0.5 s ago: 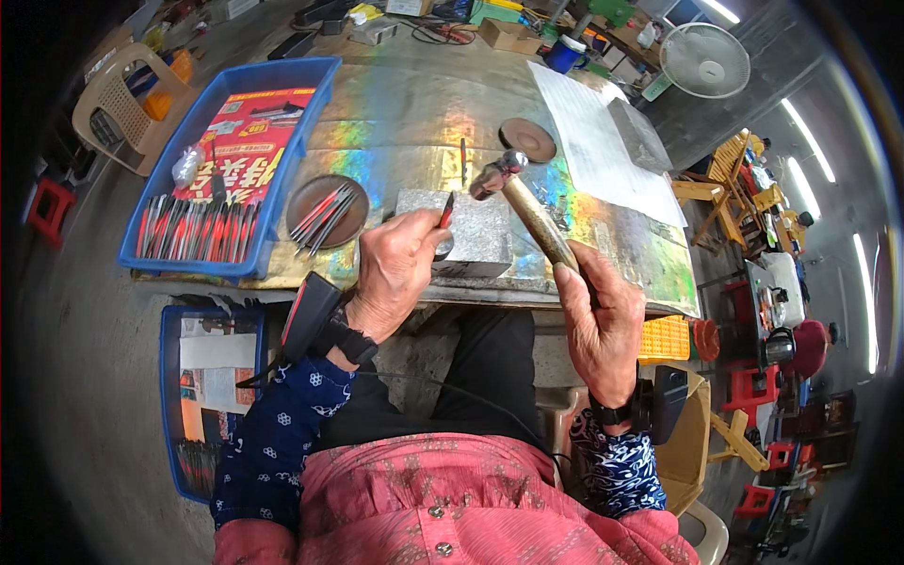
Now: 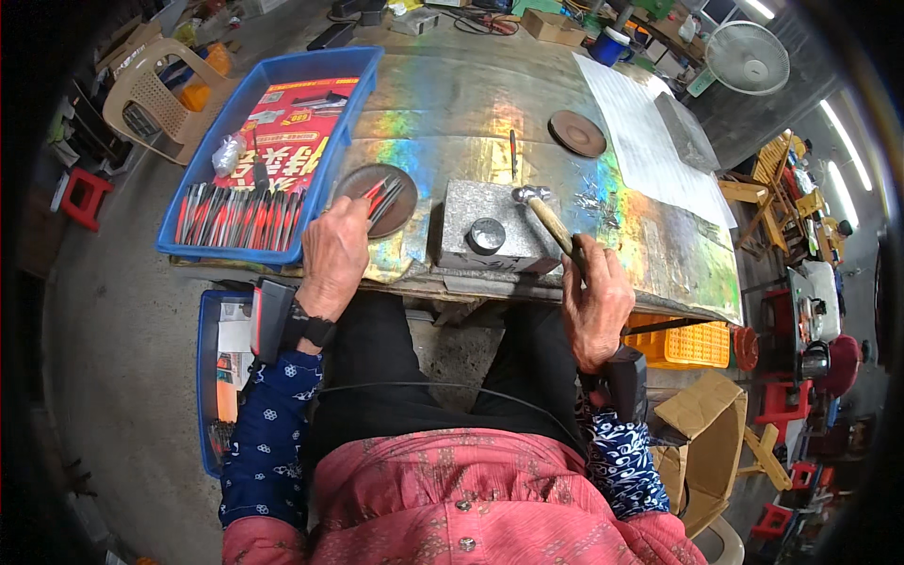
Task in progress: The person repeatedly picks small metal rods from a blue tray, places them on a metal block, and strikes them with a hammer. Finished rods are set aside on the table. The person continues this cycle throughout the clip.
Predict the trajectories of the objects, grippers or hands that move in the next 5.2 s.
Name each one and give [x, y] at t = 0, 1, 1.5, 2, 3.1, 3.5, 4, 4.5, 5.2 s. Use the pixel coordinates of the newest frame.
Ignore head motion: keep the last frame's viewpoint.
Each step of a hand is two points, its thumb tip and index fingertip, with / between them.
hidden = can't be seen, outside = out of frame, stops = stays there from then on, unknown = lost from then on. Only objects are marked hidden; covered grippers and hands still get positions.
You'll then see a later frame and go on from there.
ball-peen hammer with wooden handle: [551, 222] [533, 226] [533, 227] [533, 227] [542, 235] stops
red and black metal rod: hidden hidden hidden hidden [332, 167] [401, 180] [418, 200] [449, 226] [456, 243]
left hand: [363, 217]/[361, 212] [381, 225]/[377, 221] [271, 210]/[261, 203] [270, 227]/[259, 210] [339, 181]/[341, 176] [413, 195]/[413, 189] [427, 213]/[431, 202] [458, 236]/[465, 226] [467, 254]/[474, 241]
right hand: [571, 262]/[580, 235] [546, 272]/[561, 238] [552, 273]/[563, 239] [553, 273]/[565, 239] [615, 263]/[619, 251] [614, 257]/[611, 250] [617, 249]/[619, 245] [561, 281]/[560, 274] [517, 302]/[521, 280]

